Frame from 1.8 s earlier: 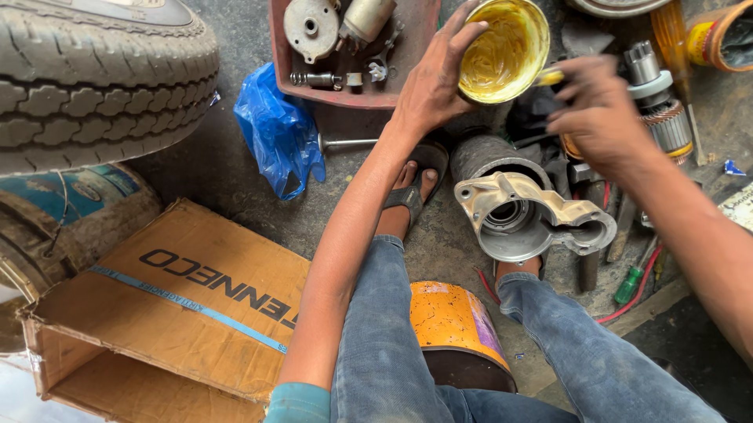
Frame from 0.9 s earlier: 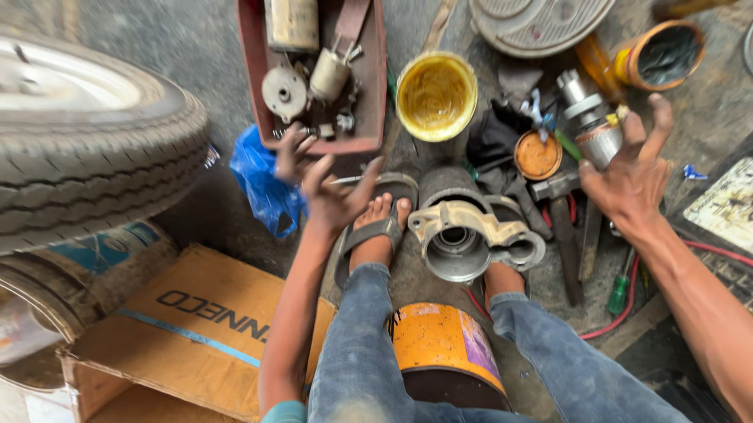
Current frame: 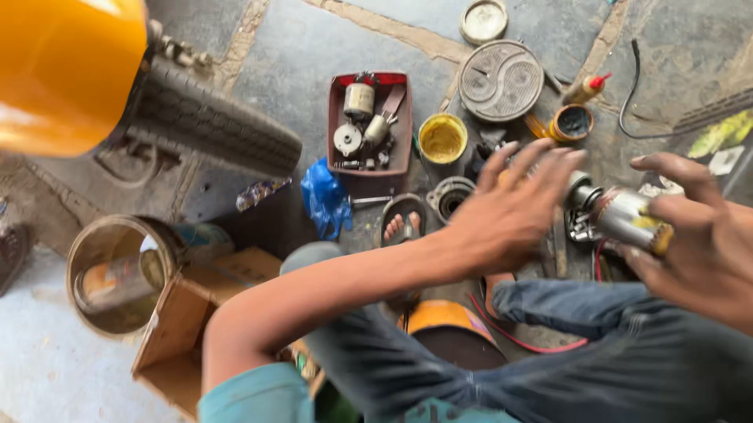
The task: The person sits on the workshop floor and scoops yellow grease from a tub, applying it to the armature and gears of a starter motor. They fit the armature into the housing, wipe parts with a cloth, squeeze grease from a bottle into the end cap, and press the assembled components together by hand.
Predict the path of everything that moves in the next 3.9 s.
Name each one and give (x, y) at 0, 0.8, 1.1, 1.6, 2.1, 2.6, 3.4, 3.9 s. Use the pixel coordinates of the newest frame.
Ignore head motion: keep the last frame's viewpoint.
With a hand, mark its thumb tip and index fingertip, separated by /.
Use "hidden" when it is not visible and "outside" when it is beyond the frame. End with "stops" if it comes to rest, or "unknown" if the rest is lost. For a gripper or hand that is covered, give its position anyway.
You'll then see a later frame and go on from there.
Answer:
starter motor armature with pinion gear: (621, 216) (482, 233) (472, 219) (446, 228) (429, 228) (424, 220) (430, 242) (422, 222)
left hand: (556, 209)/(586, 138) (474, 199)/(483, 162) (465, 181)/(451, 153) (416, 197)/(418, 167) (385, 198)/(391, 168) (375, 189)/(379, 161) (370, 209)/(388, 183) (371, 192)/(380, 161)
right hand: (618, 242)/(645, 187) (533, 275)/(604, 185) (464, 251)/(561, 189) (468, 270)/(538, 191) (501, 287)/(504, 245) (496, 323)/(523, 248) (608, 273)/(540, 219) (559, 312)/(509, 240)

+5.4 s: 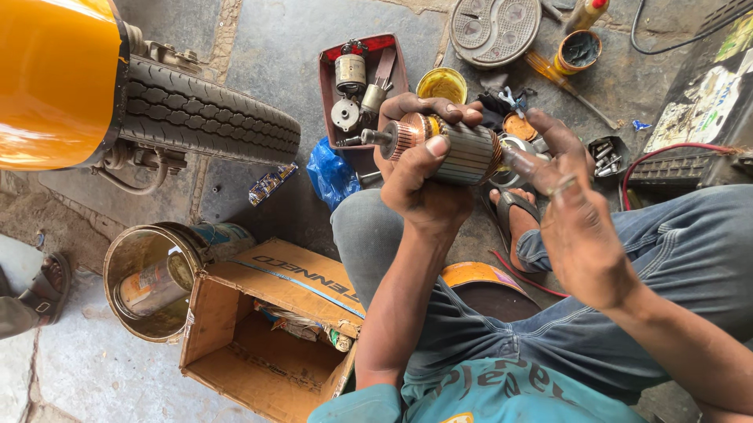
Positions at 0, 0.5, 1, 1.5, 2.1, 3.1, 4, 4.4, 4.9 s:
starter motor armature with pinion gear: (465, 153) (462, 147) (481, 140) (477, 165) (476, 182) (468, 171) (444, 186) (452, 177) (441, 158)
left hand: (431, 149)/(426, 110) (426, 109)/(428, 103) (451, 103)/(442, 89) (435, 113)/(433, 98) (458, 131)/(427, 110) (450, 117)/(419, 116) (397, 164)/(378, 146) (400, 145)/(390, 131) (388, 141)/(377, 126)
right hand: (575, 185)/(506, 151) (486, 198)/(496, 146) (497, 196)/(504, 136) (509, 226)/(498, 169) (515, 254)/(487, 199) (494, 216)/(499, 189) (495, 249)/(555, 122) (496, 229)/(562, 145) (490, 224)/(533, 125)

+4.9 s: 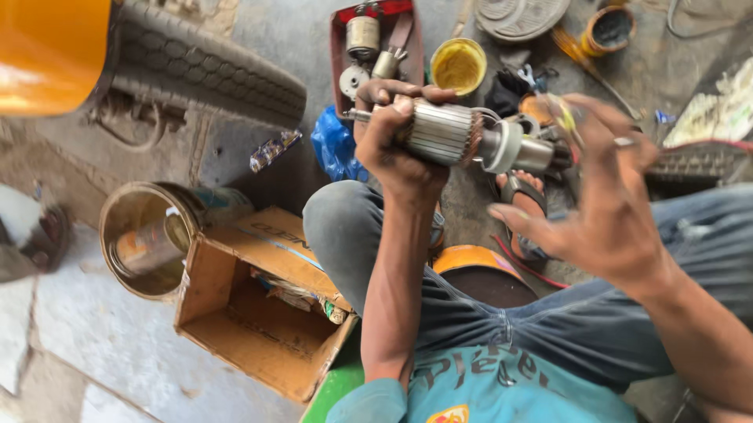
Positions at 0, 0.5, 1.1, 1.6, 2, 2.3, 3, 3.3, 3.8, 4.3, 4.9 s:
starter motor armature with pinion gear: (454, 135) (430, 144) (415, 177) (412, 175) (410, 147) (407, 138) (418, 129) (409, 142) (414, 217) (397, 238) (421, 168)
left hand: (399, 112)/(389, 95) (374, 130)/(362, 119) (360, 168)/(350, 146) (352, 168)/(339, 144) (352, 129)/(340, 113) (345, 115)/(348, 111) (358, 106)/(367, 99) (348, 120)/(339, 114) (337, 215)/(331, 183) (309, 249)/(304, 214) (361, 160)/(347, 143)
right hand: (499, 209)/(560, 106) (580, 185)/(559, 163) (559, 191)/(542, 157) (571, 196)/(496, 175) (501, 223)/(501, 156) (483, 222)/(493, 182) (490, 192)/(497, 153) (570, 286)/(541, 187) (578, 202)/(502, 184) (585, 254)/(503, 189) (582, 226)/(514, 160)

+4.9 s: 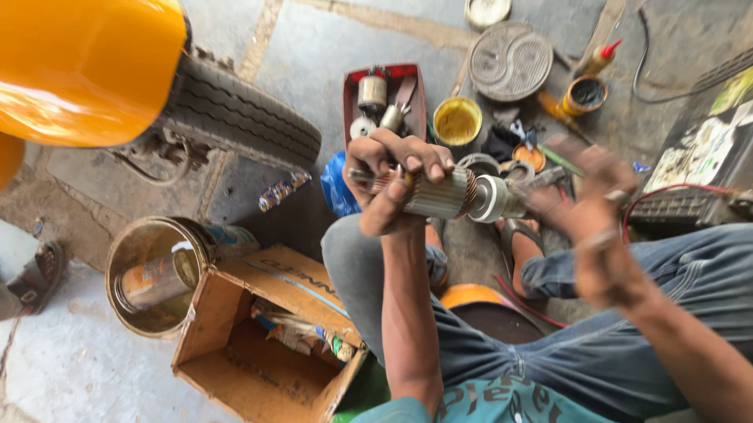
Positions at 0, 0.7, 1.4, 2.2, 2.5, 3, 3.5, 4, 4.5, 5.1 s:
starter motor armature with pinion gear: (447, 194) (435, 149) (449, 171) (479, 214) (473, 204) (475, 200) (498, 217) (493, 227) (471, 216) (454, 185)
left hand: (396, 186)/(382, 173) (381, 130)/(381, 133) (411, 144)/(398, 145) (445, 191)/(431, 182) (441, 182)/(427, 178) (452, 190)/(434, 190) (482, 217)/(460, 213) (498, 231)/(479, 223) (485, 223)/(466, 215) (432, 164)/(418, 174)
right hand: (593, 241)/(524, 192) (476, 212)/(503, 163) (662, 180)/(547, 154) (513, 292)/(490, 213) (490, 304)/(525, 213) (511, 271)/(545, 143) (500, 253)/(537, 133) (499, 258)/(527, 148) (526, 242)/(557, 137) (521, 258)/(501, 225)

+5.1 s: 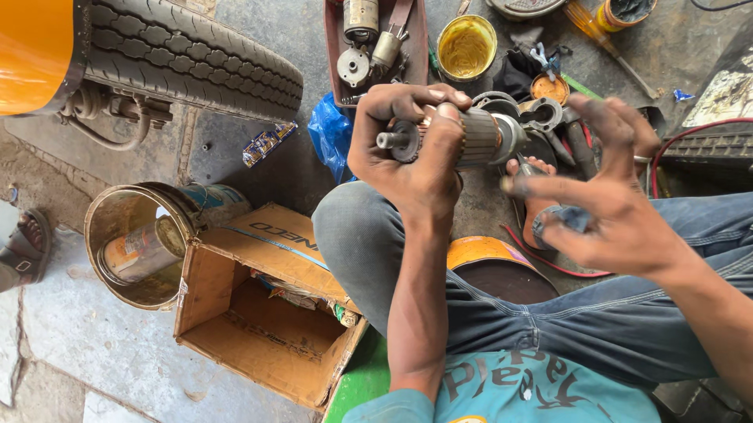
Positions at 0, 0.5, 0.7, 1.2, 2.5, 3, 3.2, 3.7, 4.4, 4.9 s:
starter motor armature with pinion gear: (473, 137) (475, 138) (467, 135) (481, 141) (481, 133) (525, 205) (527, 207) (430, 215) (410, 197) (418, 201)
blue and white fork lever: (546, 61) (546, 61) (546, 61) (546, 61) (546, 61) (546, 61) (546, 61) (546, 61) (543, 31) (504, 34)
left hand: (443, 108)/(423, 123) (426, 116)/(405, 121) (411, 119)/(391, 118) (432, 122)/(413, 125) (437, 118)/(416, 124) (468, 217)/(446, 198) (470, 222)/(447, 200) (357, 241)/(338, 224) (344, 218)/(341, 223) (370, 230)/(374, 231)
right hand: (549, 219)/(527, 181) (518, 209)/(523, 146) (505, 216)/(491, 171) (518, 211)/(526, 176) (523, 245)/(526, 171) (668, 214)/(566, 163) (674, 173)/(599, 139) (611, 104)/(626, 81) (540, 50)/(562, 14) (506, 68)/(483, 53)

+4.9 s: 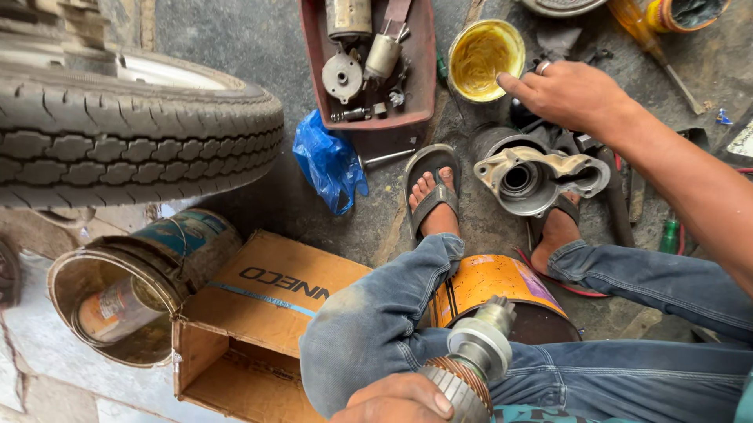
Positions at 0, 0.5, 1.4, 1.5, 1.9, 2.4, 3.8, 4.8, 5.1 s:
starter motor armature with pinion gear: (459, 382) (442, 380) (439, 382) (440, 380) (445, 378) (425, 378) (550, 363) (574, 267) (559, 222)
blue and white fork lever: (539, 68) (512, 77) (539, 43) (529, 51) (513, 101) (474, 65) (630, 383) (605, 227) (583, 199)
left hand: outside outside outside/(424, 420) outside/(425, 421) outside outside (510, 341)/(478, 324) (608, 257)/(578, 259) (584, 206)/(569, 208)
right hand: (534, 97)/(505, 75) (518, 84)/(529, 35) (550, 31)/(556, 15) (535, 62)/(542, 15) (546, 101)/(498, 93) (483, 80)/(486, 39) (608, 349)/(653, 348) (605, 226)/(645, 175) (586, 196)/(607, 160)

